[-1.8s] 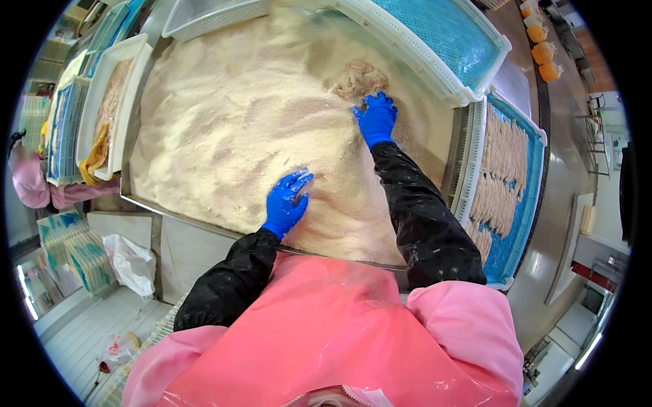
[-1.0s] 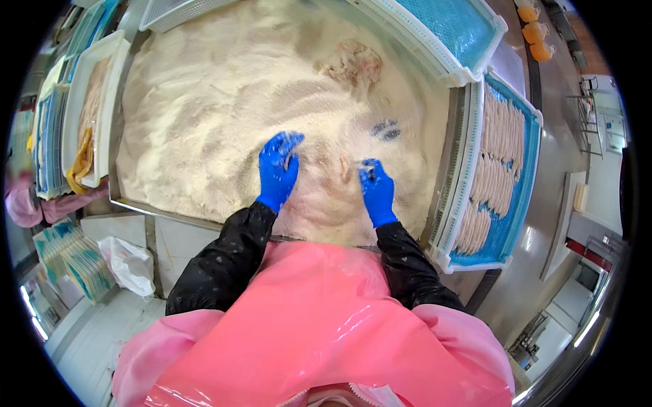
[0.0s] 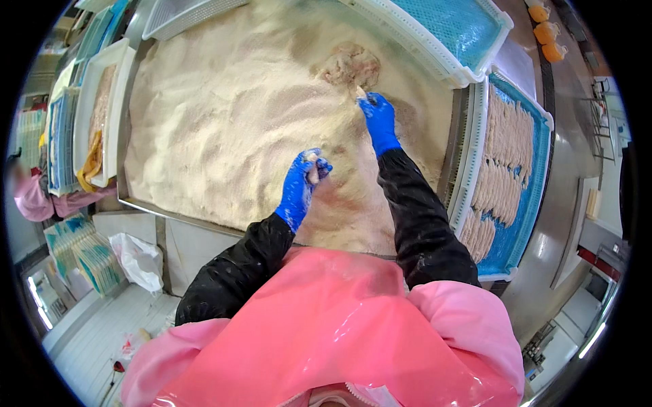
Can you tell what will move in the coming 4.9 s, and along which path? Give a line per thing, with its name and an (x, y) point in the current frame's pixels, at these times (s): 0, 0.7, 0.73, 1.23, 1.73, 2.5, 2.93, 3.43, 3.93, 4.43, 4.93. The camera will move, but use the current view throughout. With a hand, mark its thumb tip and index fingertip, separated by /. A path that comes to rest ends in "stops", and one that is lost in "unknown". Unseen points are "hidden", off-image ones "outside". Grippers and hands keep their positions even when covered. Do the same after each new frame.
breaded meat strip: (313, 171) (307, 166) (307, 164) (325, 173) (376, 193) (475, 212) (509, 220) (515, 205) hidden hidden hidden
small floured meat piece: (361, 94) (349, 143) (348, 142) hidden hidden hidden hidden hidden hidden hidden hidden
left hand: (310, 160)/(319, 151) (296, 152)/(309, 138) (297, 152)/(310, 138) (322, 159)/(326, 136) (368, 173)/(369, 144) (438, 202)/(438, 177) (515, 228)/(518, 193) (424, 210)/(422, 173) (315, 188)/(323, 161) (312, 182)/(312, 162) (313, 182)/(316, 162)
right hand: (357, 102)/(361, 98) (349, 151)/(352, 140) (348, 152)/(352, 141) (334, 183)/(340, 174) (398, 194)/(389, 157) (472, 226)/(470, 182) (527, 223)/(521, 197) (526, 204)/(523, 189) (382, 128)/(389, 108) (359, 53)/(365, 48) (318, 92)/(320, 78)

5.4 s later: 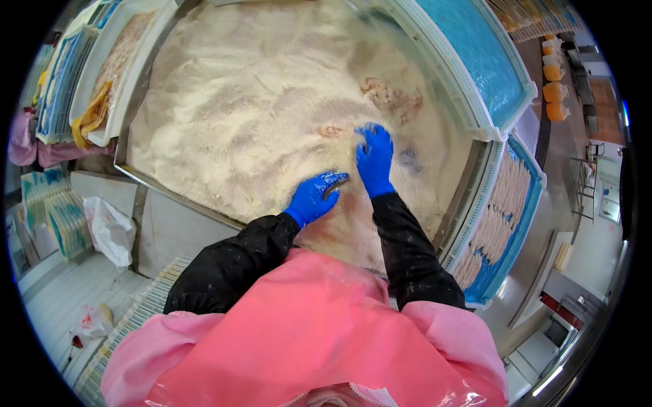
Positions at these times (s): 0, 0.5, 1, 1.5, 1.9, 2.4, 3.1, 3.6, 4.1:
breaded meat strip: hidden (350, 130) (363, 194) (362, 200) (363, 199) (354, 197) (340, 195) (363, 198) (422, 205)
left hand: (339, 191)/(346, 177) (339, 191)/(346, 177) (335, 179)/(343, 164) (367, 185)/(362, 174) (338, 172)/(344, 151) (353, 175)/(377, 179) (341, 179)/(345, 157) (362, 176)/(374, 157) (422, 218)/(425, 191)
right hand: (357, 146)/(359, 132) (362, 140)/(365, 134) (375, 217)/(380, 221) (361, 212)/(369, 205) (384, 212)/(391, 201) (362, 197)/(373, 176) (376, 197)/(379, 188) (368, 224)/(373, 218) (433, 246)/(437, 206)

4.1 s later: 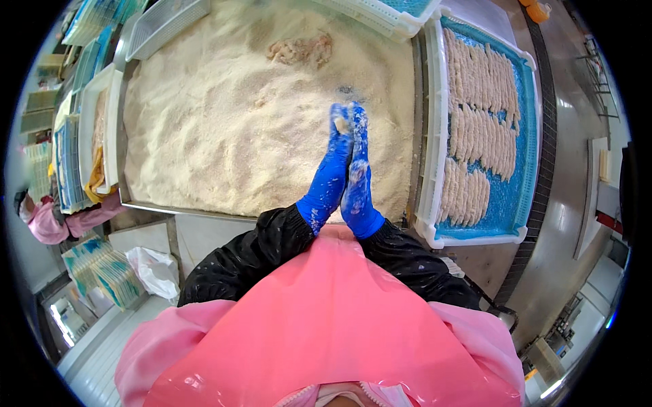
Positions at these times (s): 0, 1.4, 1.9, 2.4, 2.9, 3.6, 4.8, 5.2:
breaded meat strip: (342, 128) (489, 198) hidden hidden hidden hidden hidden hidden
breaded meat strip: hidden hidden hidden hidden (311, 127) hidden (266, 148) (258, 147)
small floured meat piece: hidden hidden hidden hidden hidden hidden (312, 76) (320, 128)
left hand: (343, 140)/(342, 113) (377, 154)/(361, 123) (272, 171)/(279, 152) (277, 172)/(283, 157) (274, 170)/(281, 155) (291, 123)/(315, 117) (257, 133)/(270, 125) (251, 131)/(267, 121)
right hand: (356, 163)/(356, 121) (500, 193)/(494, 176) (310, 120)/(308, 105) (281, 107)/(285, 97) (312, 133)/(308, 121) (306, 138)/(311, 116) (314, 82)/(319, 77) (337, 129)/(327, 121)

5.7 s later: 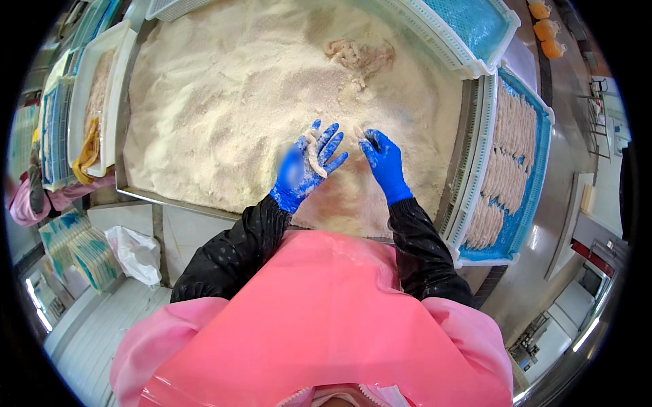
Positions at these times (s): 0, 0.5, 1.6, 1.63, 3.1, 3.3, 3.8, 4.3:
breaded meat strip: (314, 156) (323, 154) (407, 159) (418, 155) hidden hidden hidden hidden
small floured meat piece: (361, 133) (338, 166) hidden hidden hidden hidden hidden hidden
breaded meat strip: hidden hidden hidden hidden hidden (330, 151) (316, 143) (299, 151)
raw pink meat piece: hidden hidden hidden hidden hidden hidden (385, 77) (360, 143)
left hand: (303, 136)/(323, 121) (311, 140)/(321, 122) (412, 163)/(403, 131) (420, 162)/(408, 131) (332, 127)/(344, 120) (317, 130)/(341, 127) (320, 148)/(323, 135) (289, 134)/(306, 121)
right hand: (362, 143)/(367, 132) (324, 174)/(331, 160) (413, 178)/(413, 149) (421, 182)/(420, 153) (331, 142)/(333, 124) (369, 103)/(369, 92) (386, 88)/(389, 85) (397, 147)/(398, 138)

